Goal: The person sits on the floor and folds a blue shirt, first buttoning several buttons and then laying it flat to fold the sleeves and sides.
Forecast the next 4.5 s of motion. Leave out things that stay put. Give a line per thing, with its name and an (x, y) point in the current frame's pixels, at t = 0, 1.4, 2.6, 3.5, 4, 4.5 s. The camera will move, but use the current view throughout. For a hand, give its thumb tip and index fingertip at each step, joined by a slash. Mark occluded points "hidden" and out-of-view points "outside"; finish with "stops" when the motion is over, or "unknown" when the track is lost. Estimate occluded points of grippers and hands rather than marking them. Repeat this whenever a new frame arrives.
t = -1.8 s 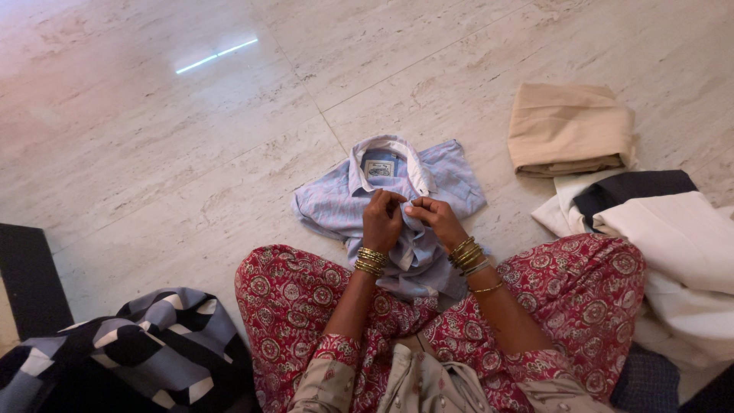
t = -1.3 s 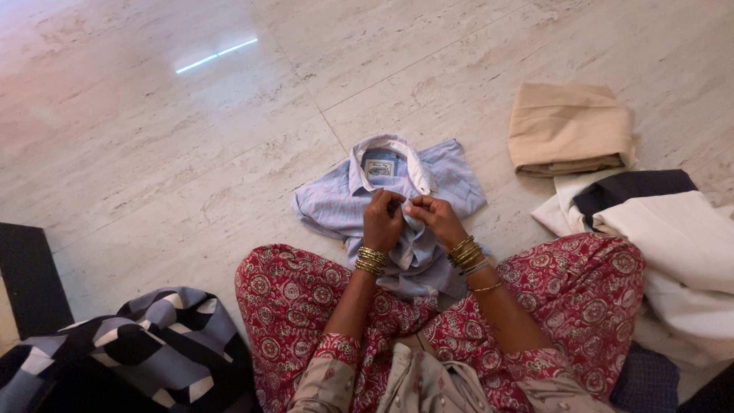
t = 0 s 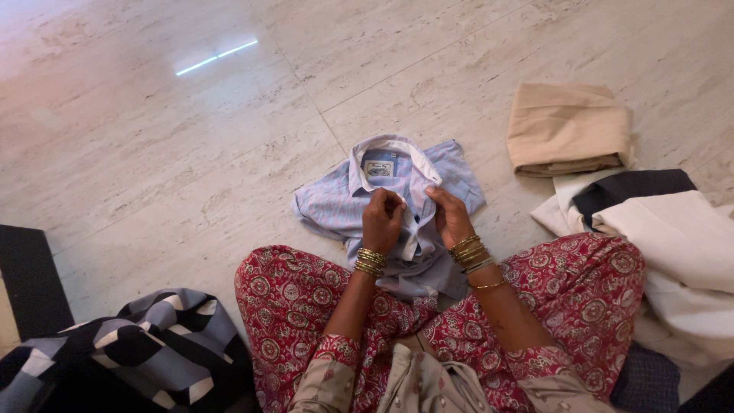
left hand: (404, 203)/(395, 202) (405, 205)/(396, 203) (405, 204)/(398, 201) (398, 205)/(395, 202) (401, 207)/(394, 201) (380, 203)/(373, 201)
right hand: (432, 191)/(427, 187) (429, 193)/(425, 190) (416, 198)/(425, 201) (411, 205)/(410, 200) (407, 216)/(410, 208) (424, 192)/(422, 199)

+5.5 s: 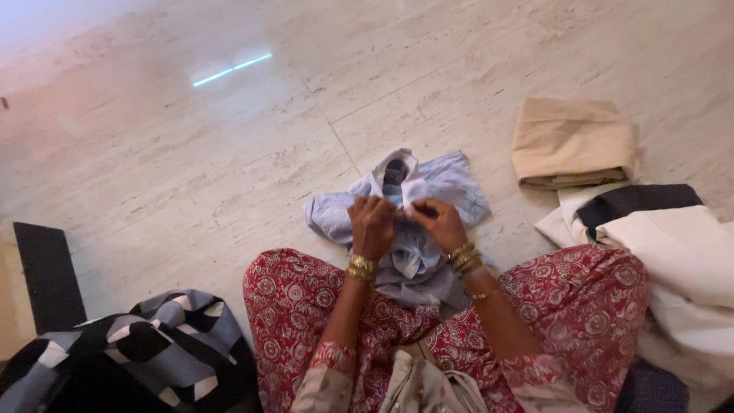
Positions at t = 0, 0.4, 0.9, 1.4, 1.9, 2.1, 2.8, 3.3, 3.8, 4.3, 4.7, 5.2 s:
light blue striped button-up shirt: (404, 226) (409, 206) (403, 218) stops
left hand: (397, 212)/(392, 211) (398, 234)/(391, 232) (396, 226)/(390, 222) (395, 225)/(389, 221) (395, 231)/(392, 224) (397, 232)/(395, 226) (395, 230)/(393, 230) (394, 228)/(390, 229) stops
right hand: (409, 214)/(411, 206) (405, 234)/(409, 227) (404, 228)/(409, 224) (404, 225)/(406, 223) (404, 231)/(406, 224) (404, 230)/(409, 223) (402, 234)/(406, 228) stops

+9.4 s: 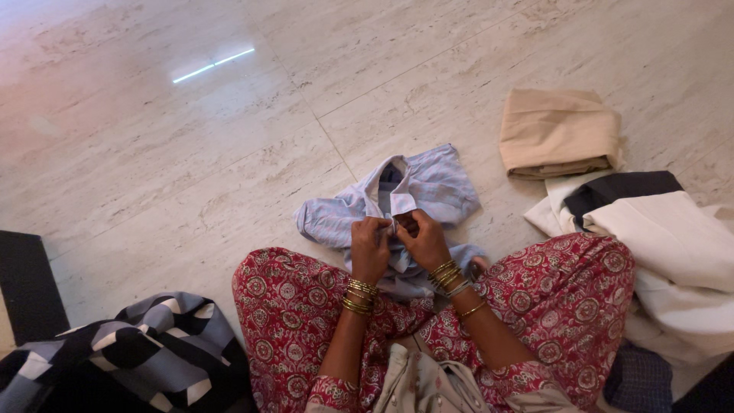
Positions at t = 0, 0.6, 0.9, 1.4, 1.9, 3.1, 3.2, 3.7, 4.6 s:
light blue striped button-up shirt: (392, 224) (393, 223) (392, 223) (396, 225) (400, 227) (401, 237) (407, 241) (440, 245) (394, 165)
left hand: (388, 232)/(388, 224) (387, 231)/(387, 227) (385, 230)/(387, 226) (391, 233)/(390, 229) (382, 232)/(376, 206) (294, 194)/(301, 192) (284, 186)/(293, 183) (279, 213)/(265, 185) (380, 212)/(341, 189)
right hand: (396, 227)/(404, 221) (392, 230)/(404, 222) (392, 229)/(404, 223) (396, 227)/(405, 227) (402, 231)/(410, 226) (487, 143)/(485, 151) (510, 130)/(505, 139) (606, 167)/(587, 140) (427, 205)/(430, 169)

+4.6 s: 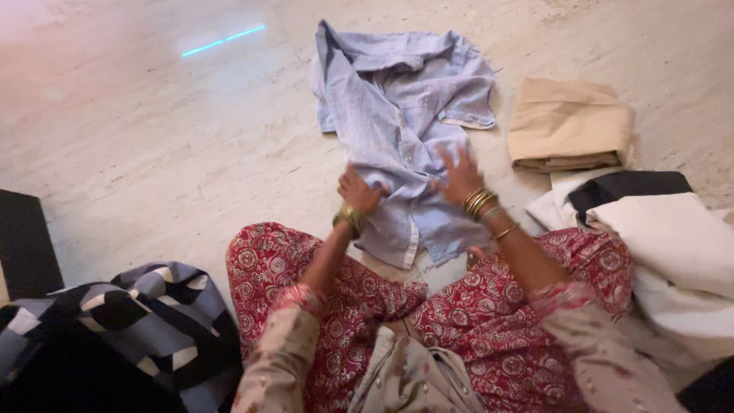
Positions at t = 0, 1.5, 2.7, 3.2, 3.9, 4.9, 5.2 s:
light blue striped button-up shirt: (404, 138) (409, 186) (339, 97) (350, 141) (365, 140) (375, 145) (358, 143)
left hand: (385, 186)/(348, 159) (450, 281)/(451, 274) (337, 183)/(340, 159) (348, 228)/(346, 216) (253, 173)/(236, 133) (354, 291)/(350, 268) (295, 258)/(301, 223)
right hand: (435, 181)/(440, 144) (398, 144)/(400, 139) (509, 135)/(504, 123) (447, 201)/(442, 173) (482, 185)/(477, 180) (454, 205)/(450, 189) (461, 213)/(451, 185)

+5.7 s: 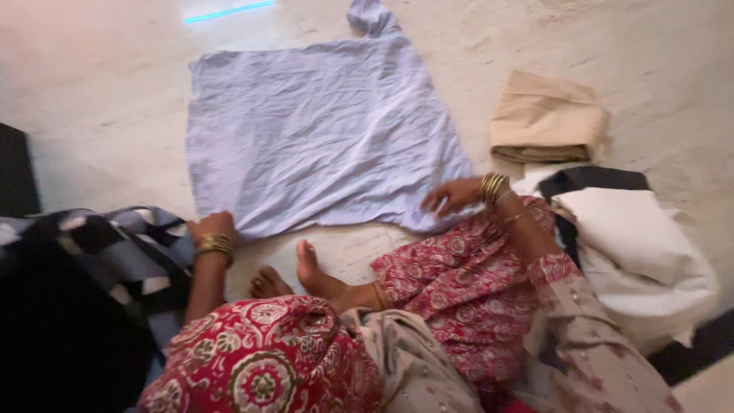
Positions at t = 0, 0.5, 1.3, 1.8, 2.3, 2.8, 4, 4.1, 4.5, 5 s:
light blue striped button-up shirt: (321, 140) (313, 141) (302, 152) (312, 140) (316, 149) (342, 149) (351, 155) (349, 160) (350, 146) (345, 138)
left hand: (228, 215)/(228, 218) (325, 238)/(315, 189) (325, 245)/(317, 193) (324, 245)/(316, 195) (322, 245)/(315, 195) (325, 252)/(315, 199) (257, 245)/(263, 230) (232, 256)/(241, 245) (215, 200)/(225, 189) (262, 210)/(225, 191)
right hand: (443, 216)/(428, 209) (424, 117)/(435, 103) (377, 108)/(399, 84) outside (418, 147)/(432, 148) (480, 141)/(482, 136) (549, 251)/(546, 239) (562, 257)/(552, 243) (521, 96)/(522, 87) (476, 163)/(493, 150)

